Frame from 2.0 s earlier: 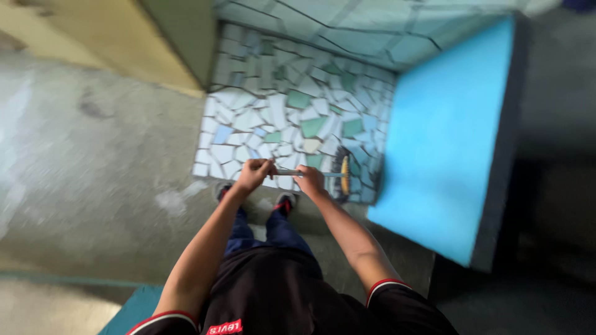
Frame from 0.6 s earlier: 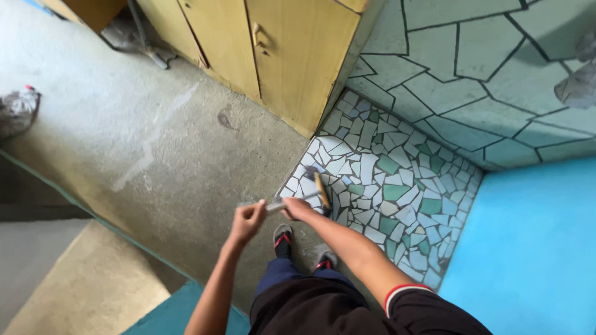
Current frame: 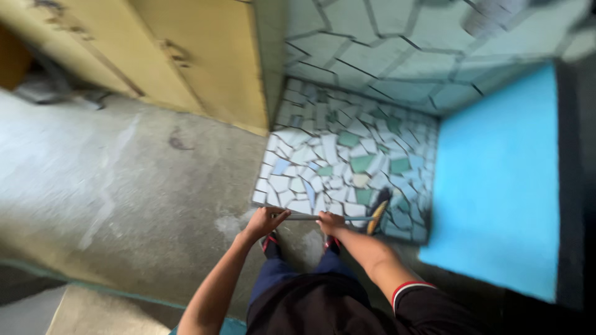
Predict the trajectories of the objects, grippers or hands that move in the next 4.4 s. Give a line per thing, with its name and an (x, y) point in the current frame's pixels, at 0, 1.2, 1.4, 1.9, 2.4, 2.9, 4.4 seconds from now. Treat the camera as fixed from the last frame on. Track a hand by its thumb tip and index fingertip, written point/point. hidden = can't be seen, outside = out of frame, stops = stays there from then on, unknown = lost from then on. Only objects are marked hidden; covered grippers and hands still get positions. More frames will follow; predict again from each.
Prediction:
broom with black bristles and yellow head: (375, 217) (386, 209) (344, 193) (396, 179) (450, 158) (380, 88) (389, 50)
left hand: (287, 213)/(285, 213) (313, 247)/(303, 252) (291, 238)/(278, 250) (314, 229)/(309, 231) (369, 189)/(366, 191) (375, 112)/(367, 125) (394, 103)/(386, 112)
right hand: (311, 219)/(317, 215) (326, 240)/(324, 229) (297, 235)/(295, 218) (331, 217)/(329, 207) (396, 172)/(398, 171) (346, 123)/(345, 125) (369, 101)/(368, 103)

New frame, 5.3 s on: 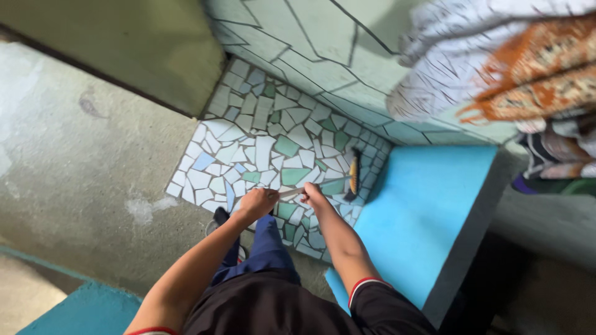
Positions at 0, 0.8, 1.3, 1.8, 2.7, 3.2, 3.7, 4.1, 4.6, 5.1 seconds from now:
broom with black bristles and yellow head: (352, 176) (145, 163) (230, 82) (184, 104) (220, 86) (225, 108) (241, 157) (130, 177) (234, 172) (403, 189)
left hand: (278, 195)/(278, 196) (73, 237)/(75, 240) (166, 172)/(168, 172) (169, 191)/(173, 193) (201, 185)/(198, 183) (182, 195)/(184, 193) (198, 199)/(198, 200) (109, 221)/(109, 227) (185, 202)/(178, 214) (348, 181)/(339, 185)
right hand: (302, 183)/(300, 187) (136, 197)/(142, 205) (212, 135)/(220, 134) (189, 164)/(198, 168) (218, 146)/(226, 150) (213, 155)/(220, 160) (230, 169)/(235, 173) (147, 181)/(149, 188) (219, 178)/(215, 184) (359, 183)/(362, 179)

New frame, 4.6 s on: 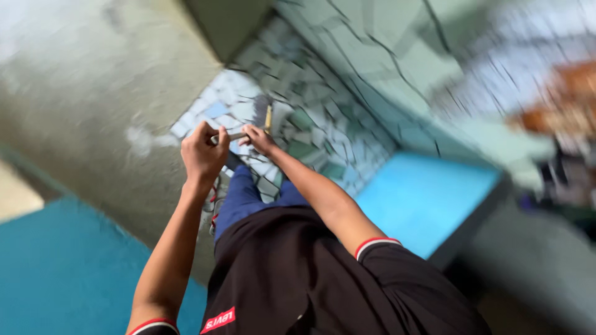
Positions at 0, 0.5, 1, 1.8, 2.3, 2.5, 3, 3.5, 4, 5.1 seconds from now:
broom with black bristles and yellow head: (266, 119) (407, 184) (380, 154) (419, 170) (383, 141) (401, 151) (418, 174) (353, 143) (313, 150) (93, 150)
left hand: (223, 129)/(213, 139) (363, 162)/(353, 163) (295, 164)/(288, 166) (332, 159)/(330, 158) (294, 164)/(293, 162) (311, 167)/(309, 165) (338, 180)/(335, 177) (298, 186)/(284, 180) (252, 179)/(252, 177) (149, 223)/(153, 229)
right hand: (244, 123)/(238, 129) (367, 169)/(370, 167) (322, 152)/(321, 150) (359, 152)/(356, 153) (318, 147)/(316, 149) (341, 149)/(340, 150) (365, 167)/(360, 166) (304, 158)/(303, 161) (280, 158)/(276, 161) (158, 177)/(159, 171)

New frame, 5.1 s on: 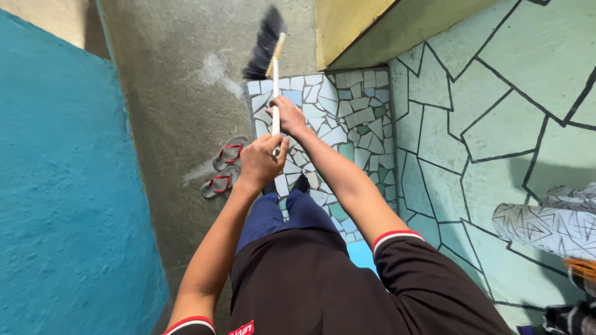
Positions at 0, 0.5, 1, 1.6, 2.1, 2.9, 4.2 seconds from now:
broom with black bristles and yellow head: (272, 52) (357, 155) (331, 119) (316, 151) (264, 216) (222, 301) (289, 224)
left hand: (288, 140)/(280, 147) (281, 144)/(285, 152) (288, 81)/(283, 87) (261, 90)/(259, 94) (228, 133)/(228, 140) (244, 259)/(242, 259) (260, 177)/(249, 179)
right hand: (267, 110)/(271, 106) (308, 156)/(310, 151) (286, 112)/(289, 113) (276, 129)/(281, 128) (240, 172)/(246, 172) (223, 252)/(227, 252) (264, 184)/(268, 184)

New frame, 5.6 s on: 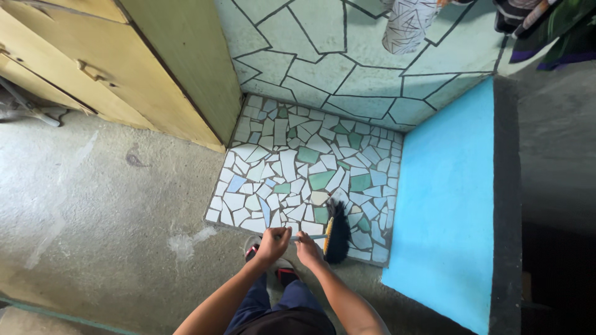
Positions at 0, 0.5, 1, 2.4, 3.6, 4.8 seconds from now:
broom with black bristles and yellow head: (332, 234) (302, 243) (145, 228) (234, 226) (137, 259) outside
left hand: (290, 229)/(285, 238) (250, 247)/(248, 253) (90, 246)/(99, 252) (167, 230)/(163, 242) (24, 250)/(21, 265) (131, 315)/(130, 316)
right hand: (294, 239)/(295, 233) (263, 244)/(259, 235) (137, 250)/(137, 242) (182, 236)/(188, 238) (76, 270)/(89, 267) (162, 317)/(169, 315)

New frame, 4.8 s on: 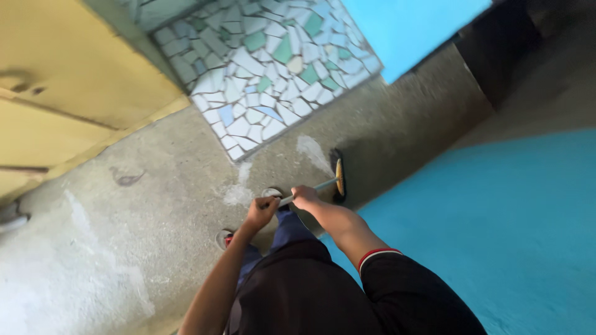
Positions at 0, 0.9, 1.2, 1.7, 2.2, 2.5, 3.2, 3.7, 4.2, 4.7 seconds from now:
broom with black bristles and yellow head: (338, 177) (182, 234) (259, 201) (362, 193) (427, 144) (443, 106) (563, 61) (591, 18) (511, 26) outside
left hand: (277, 201)/(276, 205) (143, 268)/(152, 274) (192, 226)/(197, 241) (318, 158)/(308, 175) (369, 78)/(363, 96) (398, 57)/(392, 72) (480, 77)/(471, 81) (486, 70)/(475, 83) (506, 39)/(494, 52) (567, 14)/(559, 21)
right hand: (291, 198)/(294, 195) (175, 256)/(181, 249) (224, 223)/(228, 214) (317, 185)/(319, 188) (365, 139)/(368, 140) (385, 112)/(387, 113) (481, 93)/(477, 88) (501, 70)/(498, 65) (468, 61)/(464, 62) (530, 44)/(531, 48)

